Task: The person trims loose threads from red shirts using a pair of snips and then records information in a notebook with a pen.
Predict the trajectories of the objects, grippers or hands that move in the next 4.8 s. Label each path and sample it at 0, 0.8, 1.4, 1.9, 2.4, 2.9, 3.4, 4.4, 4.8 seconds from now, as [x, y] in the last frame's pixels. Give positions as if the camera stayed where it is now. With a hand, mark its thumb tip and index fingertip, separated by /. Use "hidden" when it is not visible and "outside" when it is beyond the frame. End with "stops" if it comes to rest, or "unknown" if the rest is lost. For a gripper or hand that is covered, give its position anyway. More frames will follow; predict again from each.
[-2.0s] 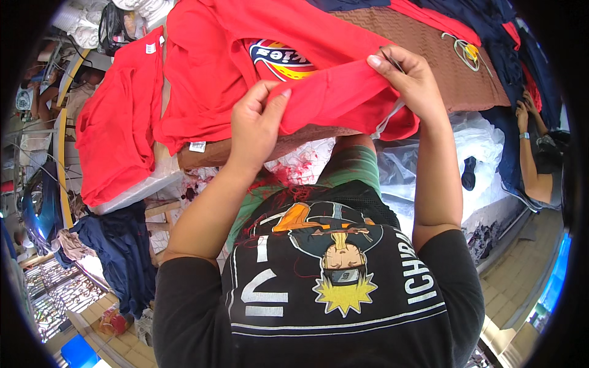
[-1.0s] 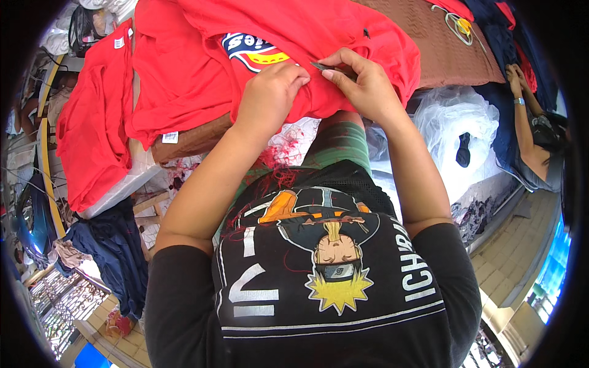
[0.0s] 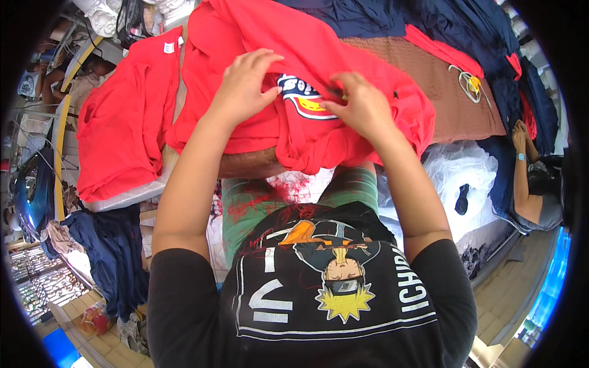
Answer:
red hooded shirt with logo: [294, 87] [310, 98] [314, 100] [315, 104] [317, 107] [321, 103] [315, 104] [319, 104] [320, 105]
yellow-green thread snips: [342, 92] [374, 105] [370, 155] [366, 159] [368, 162] [387, 117] [362, 132] [366, 129] [366, 135]
left hand: [276, 78]/[278, 62] [320, 88]/[325, 76] [322, 129]/[321, 118] [278, 117]/[279, 118] [320, 148]/[326, 132] [343, 123]/[335, 121] [346, 118]/[337, 118] [342, 134]/[339, 121] [336, 120]/[333, 119]
right hand: [330, 102]/[337, 88] [360, 105]/[364, 100] [362, 159]/[359, 148] [356, 160]/[358, 153] [357, 164]/[358, 156] [377, 117]/[375, 109] [359, 138]/[360, 130] [348, 131]/[346, 129] [350, 136]/[346, 138]

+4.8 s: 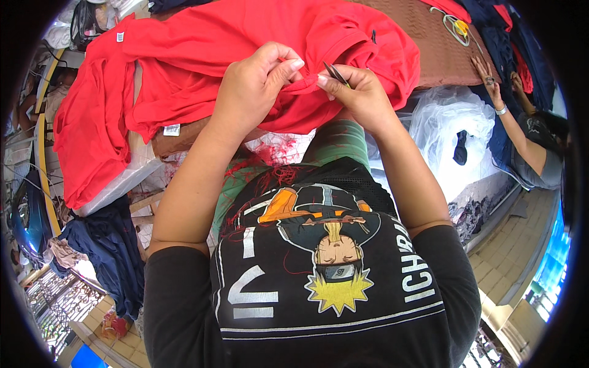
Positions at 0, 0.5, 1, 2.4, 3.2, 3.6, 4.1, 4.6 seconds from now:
red hooded shirt with logo: [276, 51] [277, 53] [276, 46] [275, 50] [273, 62] [272, 59] [270, 62] [267, 62]
yellow-green thread snips: [337, 75] [338, 76] [336, 78] [328, 73] [341, 89] [337, 85] [334, 87] [299, 96]
left hand: [295, 62]/[293, 63] [316, 68]/[310, 58] [310, 79]/[308, 69] [307, 65]/[304, 69] [261, 118]/[251, 117] [297, 92]/[287, 88] [286, 114]/[283, 103] [284, 118]/[286, 106]
right hand: [316, 79]/[314, 83] [318, 78]/[319, 66] [329, 82]/[333, 65] [333, 78]/[340, 72] [334, 95]/[329, 75] [326, 93]/[320, 77] [321, 99]/[318, 78] [307, 104]/[302, 91]

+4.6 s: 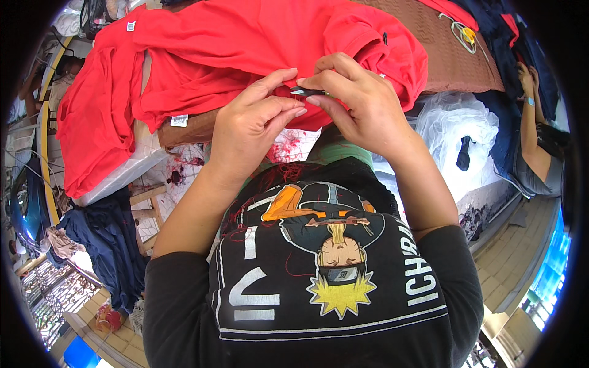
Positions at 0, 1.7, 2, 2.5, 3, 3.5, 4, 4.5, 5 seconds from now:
red hooded shirt with logo: [281, 57] [273, 59] [282, 45] [300, 32] [278, 38] [285, 38] [289, 39] [285, 48] [291, 56]
yellow-green thread snips: [311, 92] [432, 64] [395, 50] [359, 42] [396, 28] [334, 67] [352, 61] [404, 53] [443, 56]
left hand: [295, 113]/[297, 102] [266, 166]/[258, 152] [319, 109]/[300, 79] [266, 36]/[276, 8] [278, 42]/[288, 25] [311, 69]/[311, 42] [307, 62]/[304, 38] [237, 78]/[232, 74] [284, 3]/[272, 1]
right hand: [319, 101]/[315, 87] [428, 89]/[422, 71] [458, 320]/[442, 326] [340, 46]/[340, 36] [366, 22]/[374, 28] [321, 66]/[322, 52] [338, 72]/[345, 51] [388, 56]/[394, 38] [425, 50]/[433, 40]

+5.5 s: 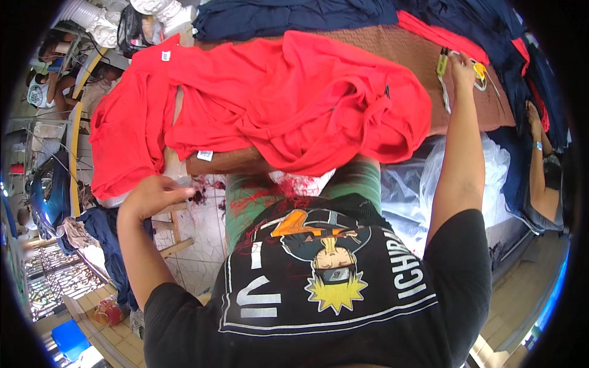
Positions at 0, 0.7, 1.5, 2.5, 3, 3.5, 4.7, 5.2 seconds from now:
red hooded shirt with logo: [299, 101] [307, 102] [244, 64] [145, 142] [117, 145] [117, 145] [129, 137] [133, 119]
left hand: [186, 189]/[183, 188] [341, 87]/[341, 76] unknown
right hand: [453, 56]/[463, 54] [382, 125]/[389, 103] unknown

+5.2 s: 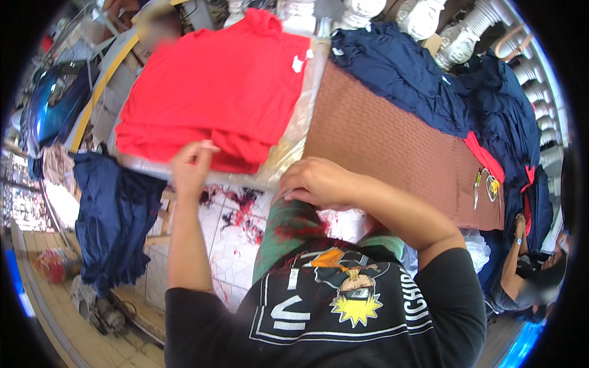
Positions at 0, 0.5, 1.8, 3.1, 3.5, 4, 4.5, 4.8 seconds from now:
notebook with white pages: [324, 29] [326, 27] [389, 148] [408, 163] [403, 159] [408, 160] [401, 164] [401, 161]
left hand: [215, 140]/[218, 144] [319, 33]/[318, 30] [398, 166]/[394, 157] [381, 159]/[395, 128] [419, 188]/[425, 153] [404, 167]/[407, 145] [385, 176]/[395, 160] [387, 175]/[393, 159]
right hand: [293, 191]/[290, 188] [364, 148]/[372, 125] [406, 164]/[406, 153] [443, 186]/[450, 177] [442, 190]/[442, 185] [443, 194]/[450, 179] [418, 171]/[420, 158] [419, 186]/[445, 175]

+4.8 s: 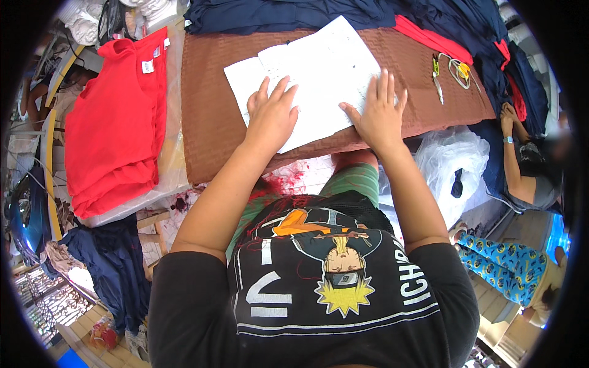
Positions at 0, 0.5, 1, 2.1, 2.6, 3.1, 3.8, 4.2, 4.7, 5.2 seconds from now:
notebook with white pages: [308, 85] [312, 86] [300, 94] [323, 101] [318, 107] stops
clear ballpoint pen: hidden hidden [289, 60] [289, 60] [323, 104] [331, 93] [311, 94] [313, 94] [338, 102] [340, 120]
black pen cap: hidden hidden [279, 50] [279, 50] [291, 127] [286, 139] hidden hidden [280, 143] [294, 151]
left hand: [294, 109]/[294, 88] [298, 106]/[293, 86] [263, 82]/[263, 84] [304, 124]/[266, 87] [301, 135]/[290, 131] [296, 151]/[279, 148] unknown
right hand: [346, 102]/[376, 75] [352, 108]/[355, 90] [330, 101]/[333, 86] [339, 87]/[337, 87] [308, 91]/[306, 113] [328, 72]/[314, 94] [282, 101]/[294, 111] [281, 103]/[293, 111] [311, 118]/[307, 117] [311, 143]/[311, 141]

